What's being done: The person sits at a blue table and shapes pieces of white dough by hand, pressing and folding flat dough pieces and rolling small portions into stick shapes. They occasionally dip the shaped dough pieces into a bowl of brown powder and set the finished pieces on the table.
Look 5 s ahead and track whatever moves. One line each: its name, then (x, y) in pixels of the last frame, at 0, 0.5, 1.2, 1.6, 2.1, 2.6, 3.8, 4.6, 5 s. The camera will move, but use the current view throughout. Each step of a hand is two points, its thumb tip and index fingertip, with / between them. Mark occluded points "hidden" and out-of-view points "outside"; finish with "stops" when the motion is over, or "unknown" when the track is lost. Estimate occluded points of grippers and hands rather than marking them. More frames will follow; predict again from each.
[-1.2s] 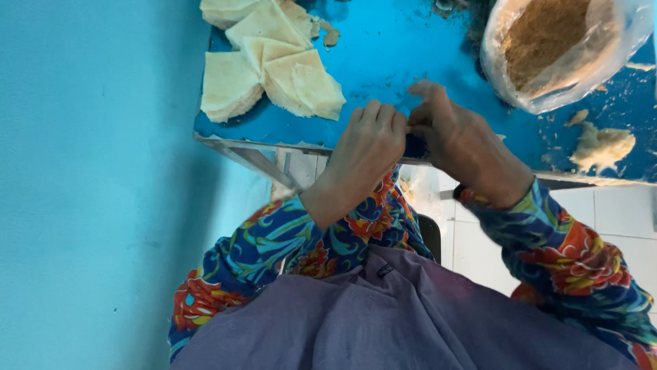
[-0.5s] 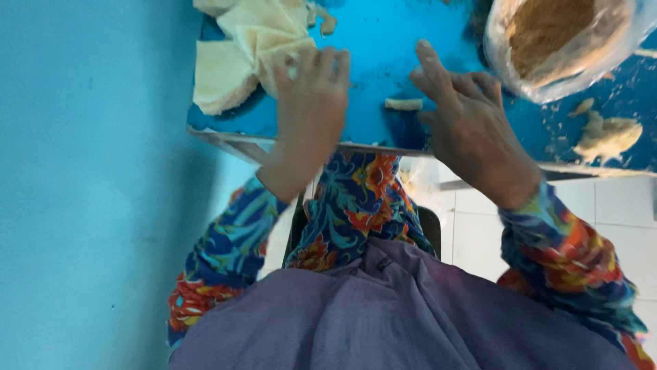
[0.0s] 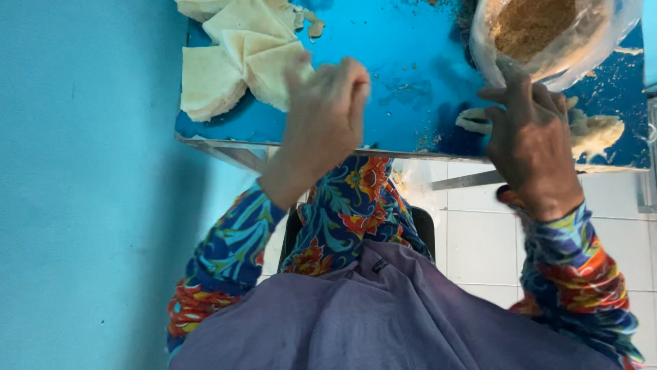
thin wedge-shaped dough wrapper: (346, 95) (412, 117) (405, 115) (399, 116) (396, 117) (396, 117) (396, 117) (396, 117) (403, 115)
left hand: (363, 84)/(362, 87) (407, 104)/(408, 99) (387, 100)/(394, 86) (375, 157)/(380, 138) (372, 157)/(383, 134) (371, 157)/(380, 135) (371, 140)/(358, 125) (373, 130)/(369, 127) (375, 136)/(383, 123)
right hand: (495, 110)/(502, 76) (430, 127)/(453, 65) (436, 111)/(453, 53) (602, 177)/(571, 141) (586, 195)/(558, 163) (415, 128)/(385, 101) (517, 25)/(522, 14) (401, 126)/(390, 111) (431, 110)/(431, 84)

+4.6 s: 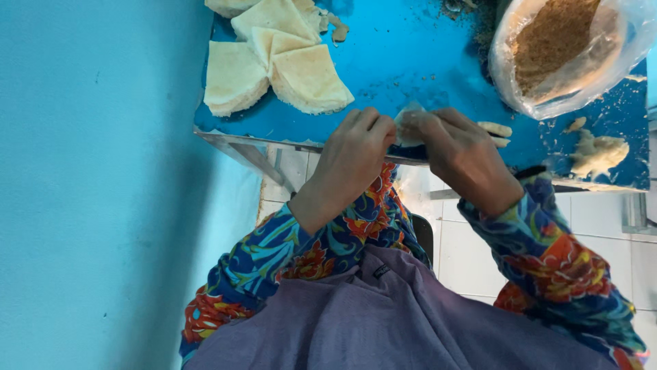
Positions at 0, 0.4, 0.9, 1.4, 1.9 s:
left hand: (390, 139)/(387, 136) (393, 145)/(402, 133) (388, 156)/(408, 135) (394, 156)/(407, 139) (405, 131)/(412, 120)
right hand: (419, 137)/(411, 122) (448, 124)/(451, 99) (443, 130)/(445, 94) (448, 130)/(440, 87) (428, 134)/(420, 86)

